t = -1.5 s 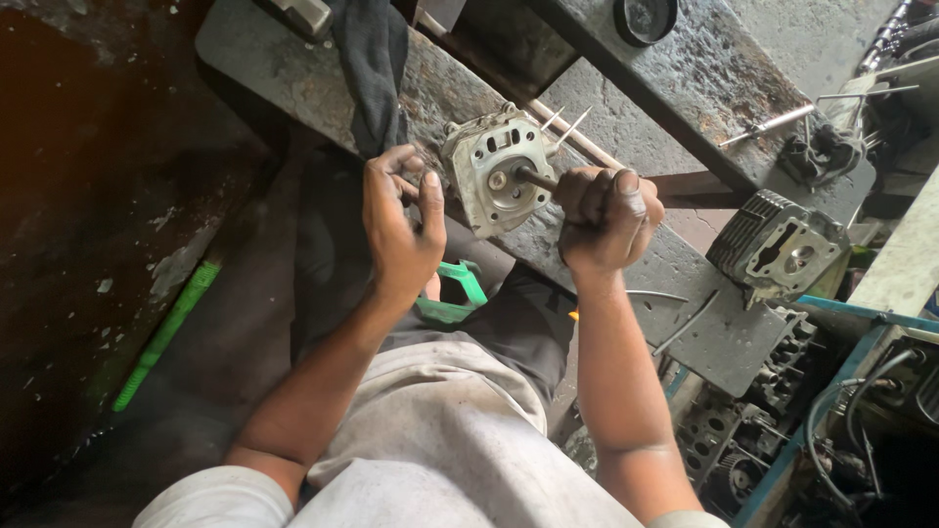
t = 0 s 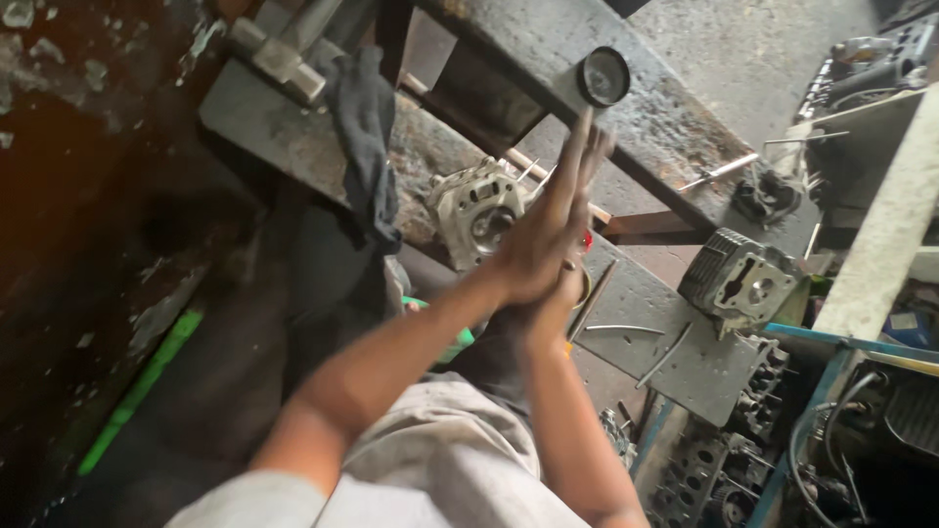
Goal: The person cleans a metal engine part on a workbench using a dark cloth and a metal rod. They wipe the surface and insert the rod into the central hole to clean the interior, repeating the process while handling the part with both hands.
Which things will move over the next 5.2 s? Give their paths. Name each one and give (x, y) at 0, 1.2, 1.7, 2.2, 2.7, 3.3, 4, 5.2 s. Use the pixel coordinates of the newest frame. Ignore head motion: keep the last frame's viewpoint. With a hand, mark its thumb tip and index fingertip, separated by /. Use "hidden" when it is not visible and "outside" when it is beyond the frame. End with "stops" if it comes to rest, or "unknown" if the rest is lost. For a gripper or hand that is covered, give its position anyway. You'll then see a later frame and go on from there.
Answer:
left hand: (598, 206)/(584, 124) (426, 235)/(412, 205) (418, 246)/(403, 217) (437, 251)/(420, 221) (596, 330)/(581, 237) (566, 358)/(548, 273) (425, 241)/(418, 209) (573, 356)/(556, 269)
right hand: (574, 249)/(572, 200) (616, 208)/(592, 238) (611, 220)/(587, 260) (593, 211)/(550, 250) (660, 167)/(653, 138) (685, 158)/(671, 105) (612, 192)/(590, 233) (681, 138)/(669, 87)

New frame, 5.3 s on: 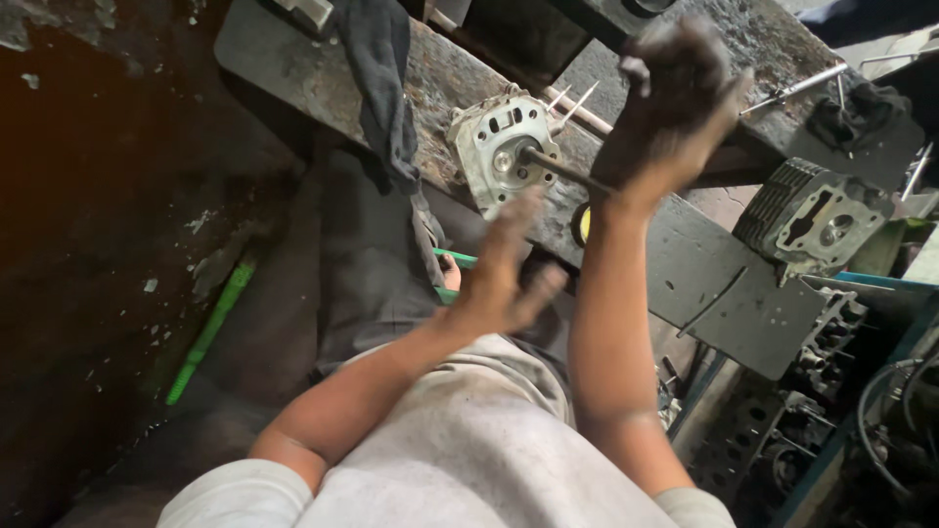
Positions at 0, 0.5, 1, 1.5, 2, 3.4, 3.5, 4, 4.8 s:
thin dark rod: (568, 172) (565, 169) (562, 166) (561, 166) (563, 166) (558, 169) (558, 167) (560, 167) (553, 155)
left hand: (556, 266)/(535, 196) (451, 185)/(436, 156) (448, 186)/(433, 159) (463, 179)/(451, 153) (467, 159)/(459, 138) (421, 174)/(414, 158) (421, 175)/(414, 158) (439, 181)/(430, 163) (426, 181)/(417, 161)
right hand: (747, 92)/(684, 51) (683, 137)/(639, 174) (673, 128)/(632, 176) (671, 124)/(631, 163) (619, 127)/(589, 153) (577, 172)/(598, 167) (579, 169)/(599, 166) (573, 174)/(612, 150) (615, 214)/(611, 174)

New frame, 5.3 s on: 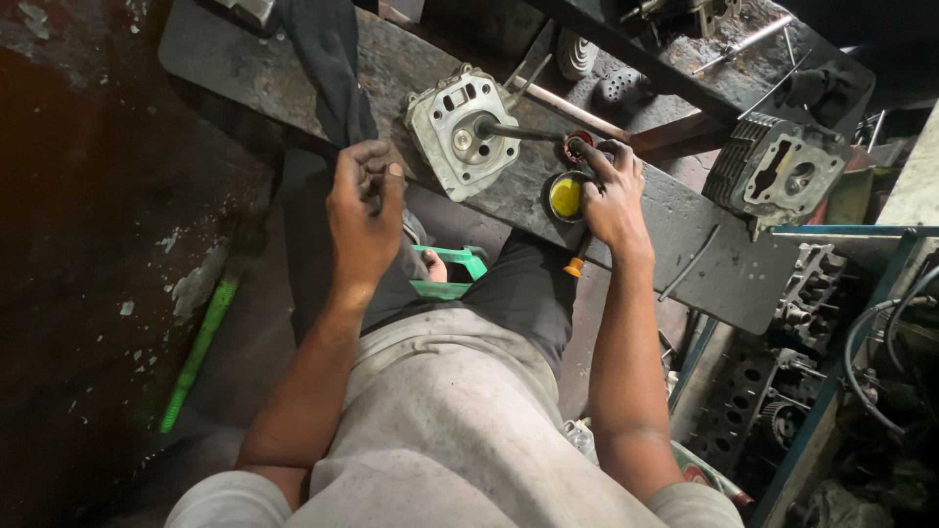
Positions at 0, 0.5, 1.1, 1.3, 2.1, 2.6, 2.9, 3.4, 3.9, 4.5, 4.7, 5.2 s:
thin dark rod: (522, 133) (522, 133) hidden hidden hidden (541, 132) (542, 133) (537, 134) stops
dark grey cloth: (332, 65) (332, 65) (332, 65) (332, 65) (332, 65) (332, 65) (332, 65) (332, 65) (332, 65) (418, 229) (404, 254) (387, 188)
left hand: (398, 169)/(385, 148) (536, 157)/(543, 106) (550, 134)/(566, 116) (572, 143)/(566, 113) (565, 140)/(559, 113) (578, 159)/(569, 118) (583, 169)/(566, 120) (560, 151)/(562, 130) (471, 96)/(450, 51) (403, 203)/(396, 200) (356, 176)/(378, 201) (250, 101)/(296, 108)
right hand: (587, 186)/(582, 148) (593, 187)/(593, 139) (496, 195)/(494, 176) (493, 195)/(493, 170) (518, 202)/(540, 155) (495, 202)/(516, 160) (486, 200)/(493, 163) (524, 215)/(554, 171) (466, 245)/(472, 206) (425, 270)/(423, 214) (400, 305)/(393, 261) (515, 243)/(502, 209)

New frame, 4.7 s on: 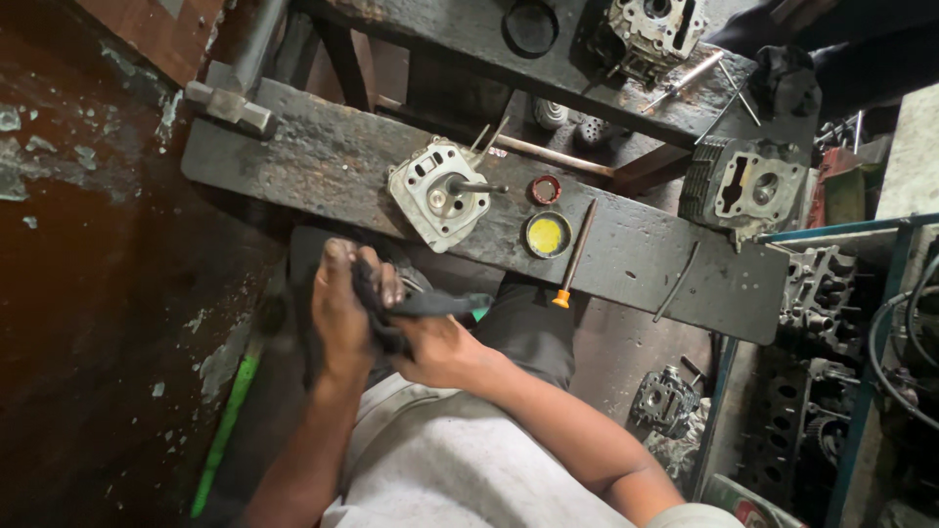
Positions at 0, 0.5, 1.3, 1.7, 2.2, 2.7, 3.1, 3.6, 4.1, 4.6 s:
thin dark rod: (478, 186) (478, 186) (482, 195) (483, 190) (484, 190) (491, 194) (499, 196) (498, 192) (504, 187) (505, 195)
dark grey cloth: (393, 308) (354, 256) (334, 190) (339, 190) (337, 192) (325, 207) stops
left hand: (337, 246)/(361, 264) (239, 197)/(280, 196) (375, 188)/(365, 172) (376, 189)/(368, 173) (366, 204)/(363, 173) (495, 257)/(447, 183) (588, 310)/(543, 201) (582, 283)/(541, 183) (560, 305)/(520, 223) (441, 239)/(417, 204)
right hand: (397, 357)/(386, 315) (481, 287)/(462, 258) (514, 198)/(526, 193) (511, 189)/(531, 173) (502, 185)/(529, 166) (608, 90)/(568, 70) (609, 79)/(609, 36) (579, 108)/(580, 68) (610, 74)/(595, 31) (583, 139)/(542, 178)

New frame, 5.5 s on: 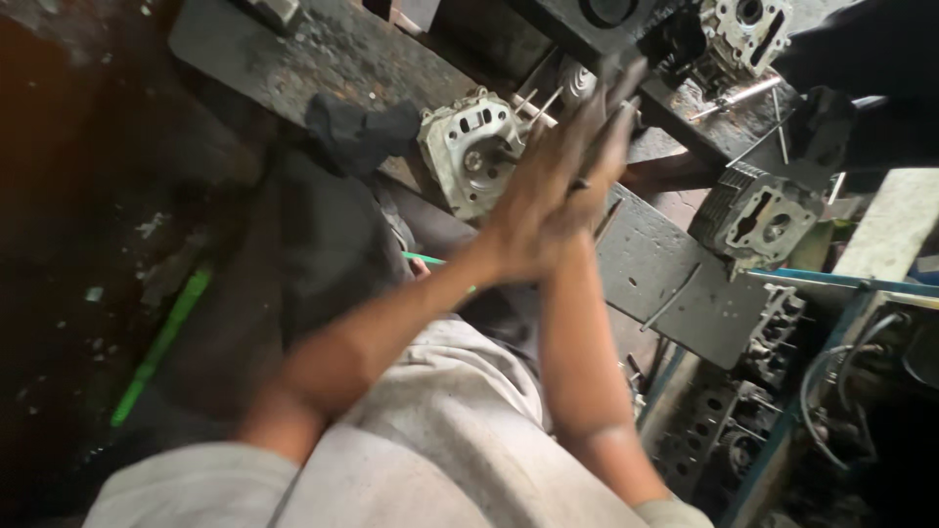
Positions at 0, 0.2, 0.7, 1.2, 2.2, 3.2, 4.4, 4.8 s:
left hand: (603, 213)/(582, 108) (608, 236)/(592, 131) (561, 304)/(548, 218) (453, 190)/(423, 143) (449, 186)/(406, 133) (605, 247)/(588, 136) (602, 152)/(592, 67) (600, 216)/(576, 112)
right hand: (590, 136)/(621, 90) (612, 120)/(623, 79) (683, 81)/(682, 37) (623, 119)/(588, 159) (596, 120)/(571, 165) (654, 111)/(658, 60) (590, 146)/(561, 118) (630, 108)/(628, 54)

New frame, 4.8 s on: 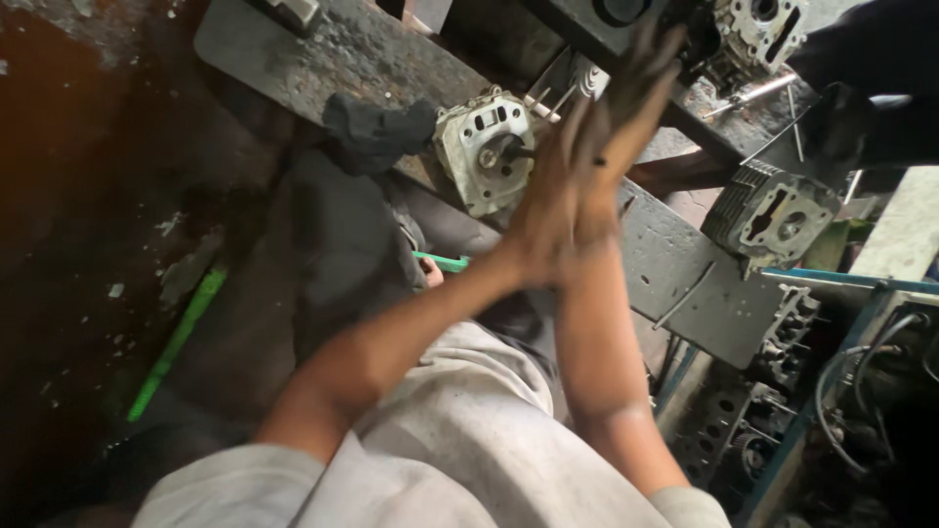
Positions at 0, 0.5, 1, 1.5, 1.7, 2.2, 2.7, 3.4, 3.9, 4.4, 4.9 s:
left hand: (616, 217)/(594, 112) (582, 284)/(562, 201) (469, 181)/(448, 142) (608, 208)/(608, 114) (631, 188)/(620, 76) (620, 148)/(607, 48) (512, 277)/(507, 230) (587, 279)/(588, 225) (590, 281)/(585, 230) (597, 275)/(585, 226) (596, 275)/(583, 227)
right hand: (649, 108)/(648, 52) (718, 64)/(685, 15) (681, 124)/(640, 165) (667, 117)/(620, 87) (613, 151)/(602, 106) (617, 130)/(619, 87) (705, 188)/(670, 162) (715, 282)/(688, 275) (699, 277)/(676, 273) (697, 280)/(673, 276) (686, 279)/(662, 274)

